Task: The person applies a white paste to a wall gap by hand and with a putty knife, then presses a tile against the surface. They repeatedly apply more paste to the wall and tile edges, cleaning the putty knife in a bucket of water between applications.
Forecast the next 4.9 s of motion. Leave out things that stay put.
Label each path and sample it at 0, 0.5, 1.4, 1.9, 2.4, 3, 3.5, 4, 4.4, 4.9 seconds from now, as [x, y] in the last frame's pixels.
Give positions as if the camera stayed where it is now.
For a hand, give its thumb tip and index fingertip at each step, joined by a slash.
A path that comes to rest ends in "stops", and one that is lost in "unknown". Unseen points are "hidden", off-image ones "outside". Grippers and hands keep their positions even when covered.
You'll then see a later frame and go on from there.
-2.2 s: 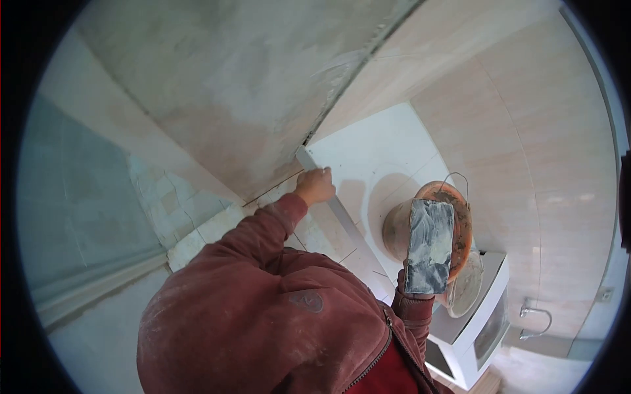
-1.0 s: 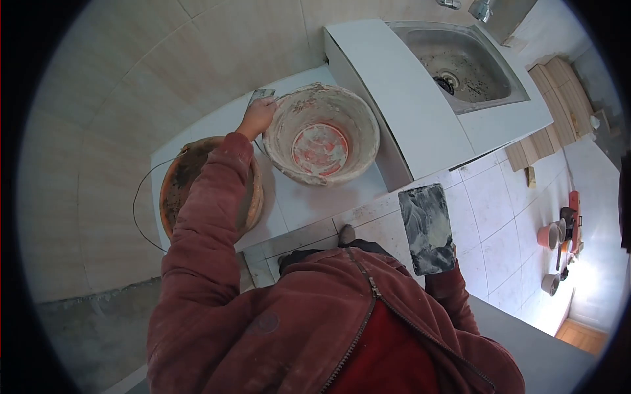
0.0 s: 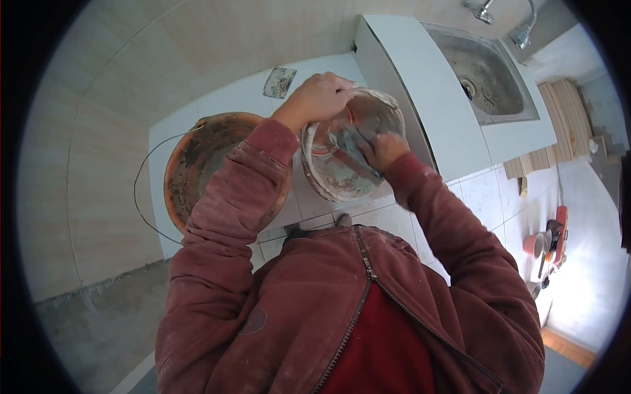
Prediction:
paste-smeared rectangular trowel: [355, 150] [329, 160] [334, 131] [332, 166] [333, 136] [339, 150] [327, 150] [347, 162] [343, 161] [350, 174]
red bucket coated in white paste: [352, 144] [347, 153] [348, 146] [345, 146] [346, 144] [348, 145] [348, 145] [355, 152] [356, 151] [358, 158]
left hand: [349, 93]/[351, 88] [348, 106]/[352, 99] [347, 98]/[348, 93] [341, 96]/[341, 90] [342, 94]/[343, 88] [348, 92]/[347, 88] [350, 95]/[347, 90] [366, 103]/[364, 96] [367, 101]/[365, 92] [375, 110]/[371, 104]
right hand: [360, 145]/[361, 131] [338, 147]/[344, 153] [338, 144]/[339, 143] [331, 179]/[333, 169] [340, 139]/[345, 142] [337, 154]/[342, 152] [339, 168]/[340, 165] [352, 173]/[353, 171] [350, 182]/[348, 177] [353, 188]/[354, 188]

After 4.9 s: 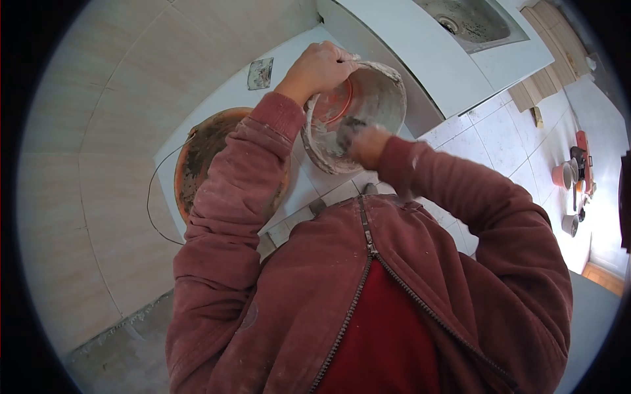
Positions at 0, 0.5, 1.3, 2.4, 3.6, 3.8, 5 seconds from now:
paste-smeared rectangular trowel: [350, 134] [359, 120] [357, 146] [334, 134] [358, 142] [359, 148] [344, 128]
red bucket coated in white paste: [353, 116] [348, 115] [348, 115] [345, 117] [345, 114] [344, 112] [341, 111]
left hand: [351, 62]/[347, 59] [341, 62]/[338, 59] [338, 70]/[334, 67] [336, 76]/[332, 69] [335, 76]/[332, 72] [331, 74]/[327, 69] [315, 75]/[316, 68]
right hand: [357, 147]/[358, 147] [362, 116]/[369, 117] [367, 139]/[363, 138] [337, 124]/[347, 126] [364, 129]/[366, 132] [363, 140]/[359, 142] [349, 117]/[346, 127]

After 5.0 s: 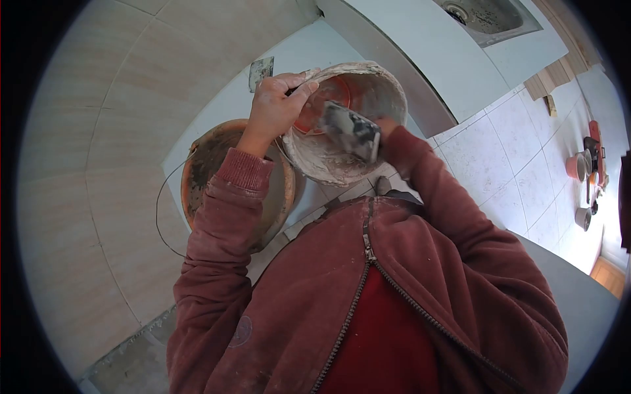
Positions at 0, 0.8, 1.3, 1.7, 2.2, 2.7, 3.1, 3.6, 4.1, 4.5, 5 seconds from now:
paste-smeared rectangular trowel: [350, 131] [326, 143] [331, 118] [317, 139] [337, 101] [333, 92] [311, 110] [317, 106] [317, 106] [311, 116] [349, 111]
red bucket coated in white paste: [343, 122] [349, 120] [342, 117] [346, 115] [338, 110] [345, 109] [339, 107] [330, 104] [328, 102] [331, 106] [344, 116]
left hand: [312, 84]/[313, 75] [307, 91]/[307, 83] [289, 89]/[291, 86] [291, 82]/[298, 81] [279, 85]/[285, 84] [287, 78]/[290, 78] [284, 74]/[290, 75] [273, 72]/[282, 75] [272, 72]/[280, 74] [285, 69]/[290, 72] [309, 72]/[307, 69]
right hand: [355, 119]/[352, 130] [333, 147]/[326, 160] [343, 116]/[331, 120] [323, 119]/[314, 133] [343, 97]/[324, 98] [336, 88]/[324, 84] [320, 102]/[306, 106] [320, 96]/[315, 105] [323, 96]/[316, 108] [314, 101]/[315, 109] [345, 106]/[354, 106]

